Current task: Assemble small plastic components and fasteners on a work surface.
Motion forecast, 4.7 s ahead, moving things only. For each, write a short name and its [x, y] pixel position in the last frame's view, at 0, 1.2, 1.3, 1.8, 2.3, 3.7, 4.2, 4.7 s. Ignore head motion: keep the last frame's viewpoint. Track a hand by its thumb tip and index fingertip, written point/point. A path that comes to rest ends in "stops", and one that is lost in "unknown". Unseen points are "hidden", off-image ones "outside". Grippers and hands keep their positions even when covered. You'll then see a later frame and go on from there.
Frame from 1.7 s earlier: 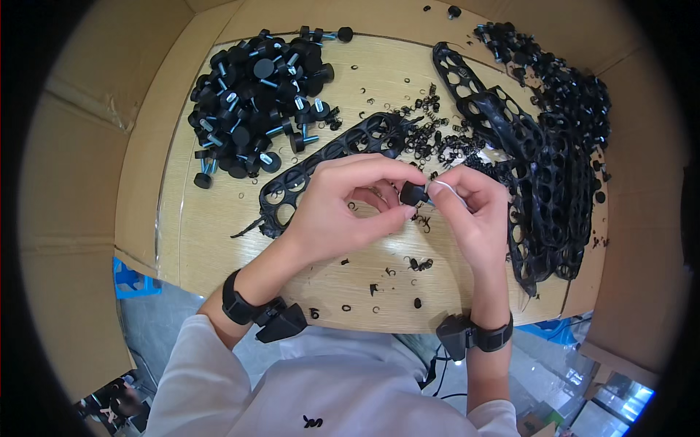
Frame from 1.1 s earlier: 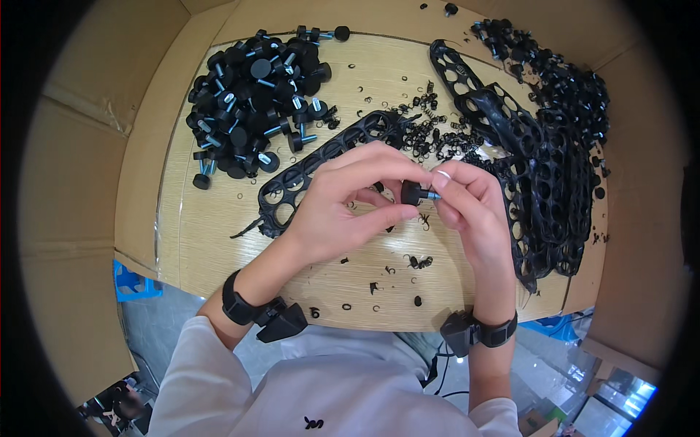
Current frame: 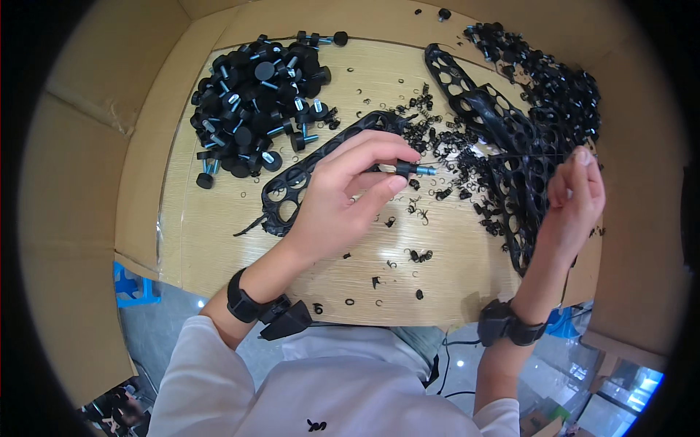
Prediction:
black rubber foot with threaded bolt: [408, 168] [415, 179] [414, 178] [404, 166] [413, 179] [431, 212] [424, 195] [427, 199]
small white ring-handled trimming tool: [582, 156] [502, 174] [476, 179] [476, 194] hidden [574, 158] [550, 161] [506, 157]
left hand: [399, 182]/[413, 157] [407, 190]/[424, 166] [406, 191]/[422, 164] [401, 179]/[415, 154] [407, 189]/[422, 167] [419, 225]/[441, 202] [413, 208]/[433, 184] [428, 214]/[438, 182]
right hand: [582, 149]/[571, 158] [479, 162]/[475, 162] [449, 172]/[447, 165] [443, 194]/[446, 199] [485, 201]/[475, 221] [589, 145]/[572, 148] [536, 158]/[527, 167] [483, 152]/[481, 155]

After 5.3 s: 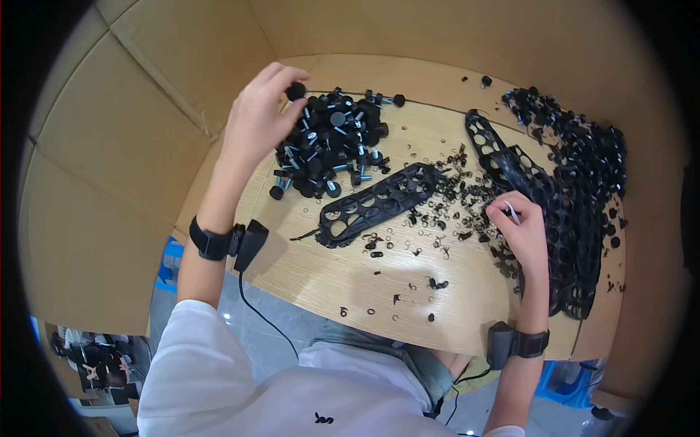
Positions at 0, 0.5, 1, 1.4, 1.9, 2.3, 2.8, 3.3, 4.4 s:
black rubber foot with threaded bolt: [295, 91] [310, 113] hidden hidden hidden hidden hidden hidden hidden
small white ring-handled trimming tool: [512, 213] [513, 216] [511, 216] [490, 212] [475, 212] [539, 225] [610, 243] [505, 209] hidden
empty perforated black rubber strip: [377, 203] [377, 203] [377, 203] [377, 203] [387, 180] [443, 161] [550, 205] stops
left hand: [305, 103]/[306, 82] [314, 118]/[319, 105] [358, 151]/[359, 120] [384, 216]/[404, 170] [387, 190]/[405, 162] [473, 140]/[479, 119] [555, 181]/[552, 141] [410, 218]/[435, 177] [352, 205]/[360, 192]
right hand: [490, 211]/[493, 211] [491, 212]/[492, 214] [490, 215]/[491, 216] [476, 215]/[474, 214] [468, 216]/[468, 217] [535, 201]/[533, 203] [612, 215]/[607, 223] [494, 206]/[491, 200] [612, 184]/[615, 164]

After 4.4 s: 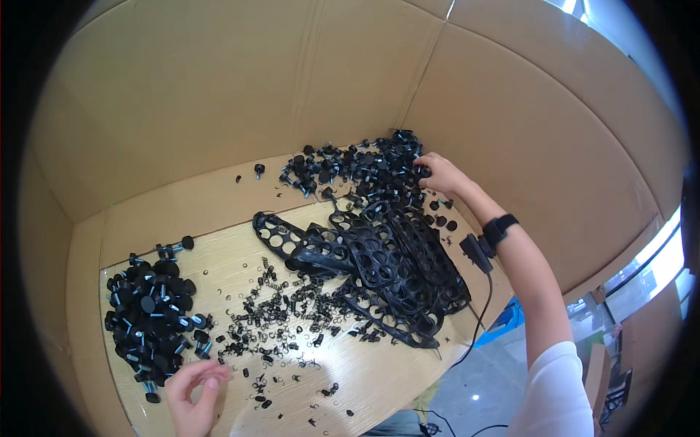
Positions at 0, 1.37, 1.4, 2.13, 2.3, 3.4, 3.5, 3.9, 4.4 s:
black rubber strip with attached bolts: [407, 162] [406, 151] [408, 148] [363, 163] [287, 249] [270, 346] [275, 352] [283, 364] [284, 365]
left hand: [214, 380]/[211, 365] [214, 387]/[215, 376] [214, 387]/[214, 376] [230, 384]/[224, 363] [248, 394]/[222, 345] [235, 380]/[212, 337] [234, 375]/[212, 337] [242, 377]/[236, 347] [244, 380]/[243, 361]
right hand: [421, 184]/[415, 165] [430, 141]/[429, 138] [432, 139]/[430, 136] [396, 123]/[363, 115] [331, 198]/[280, 204] [320, 312]/[285, 323] [331, 335]/[311, 343] [339, 343]/[325, 352] [342, 364]/[324, 359]

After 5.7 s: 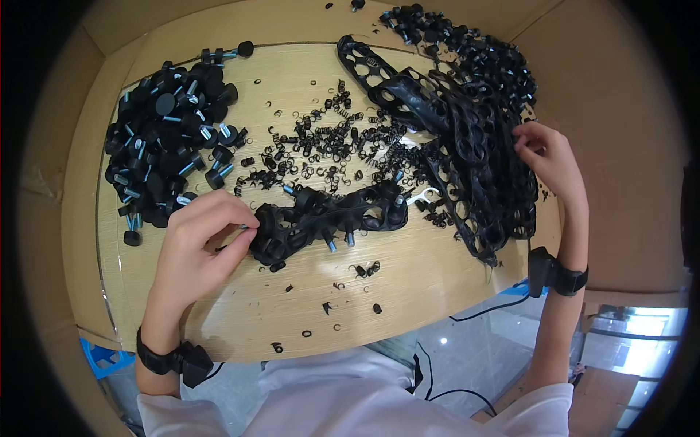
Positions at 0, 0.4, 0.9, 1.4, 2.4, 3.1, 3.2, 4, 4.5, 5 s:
small white ring-handled trimming tool: [422, 197] [422, 197] [418, 192] [433, 202] [434, 170] [288, 164] [289, 150] [286, 169] stops
black rubber strip with attached bolts: [328, 216] [328, 216] [328, 216] [328, 216] [324, 214] [322, 216] [326, 215] [315, 223] stops
left hand: [247, 235]/[247, 225] [246, 233]/[246, 223] [245, 227]/[245, 217] [249, 225]/[246, 214] [251, 224]/[249, 222] [248, 229]/[247, 222] [245, 226]/[245, 218] [249, 240]/[247, 235] [251, 221]/[250, 225] [234, 220]/[236, 214]
right hand: [524, 147]/[518, 133] [455, 192]/[450, 175] [442, 196]/[437, 185] [460, 199]/[464, 190] [462, 189]/[475, 196] [318, 183]/[291, 178] [318, 179]/[292, 179] [305, 191]/[291, 194] stops

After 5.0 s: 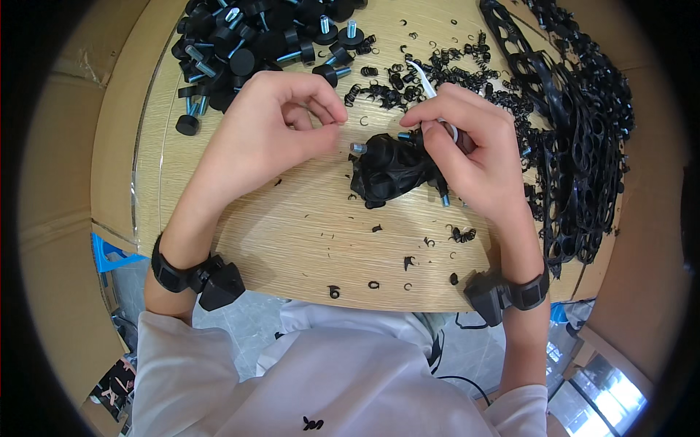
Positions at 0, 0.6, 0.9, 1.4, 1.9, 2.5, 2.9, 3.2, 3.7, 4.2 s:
left hand: [331, 131]/[337, 125] [353, 160]/[345, 155] [348, 158]/[347, 149] [353, 152]/[372, 153] [368, 173]/[373, 152] [360, 154]/[346, 155] [369, 167]/[357, 162] [370, 165]/[365, 159] stops

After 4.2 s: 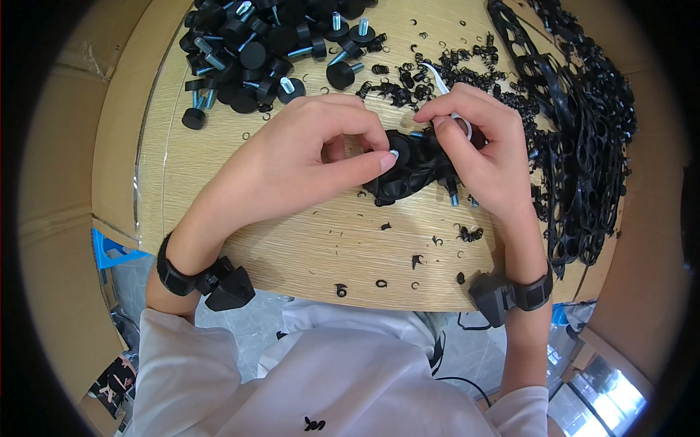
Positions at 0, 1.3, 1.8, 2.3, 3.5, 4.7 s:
left hand: [381, 161]/[372, 157] [379, 169]/[373, 157] [378, 174]/[377, 159] [379, 172]/[374, 159] [375, 180]/[377, 159] [373, 182]/[376, 157]

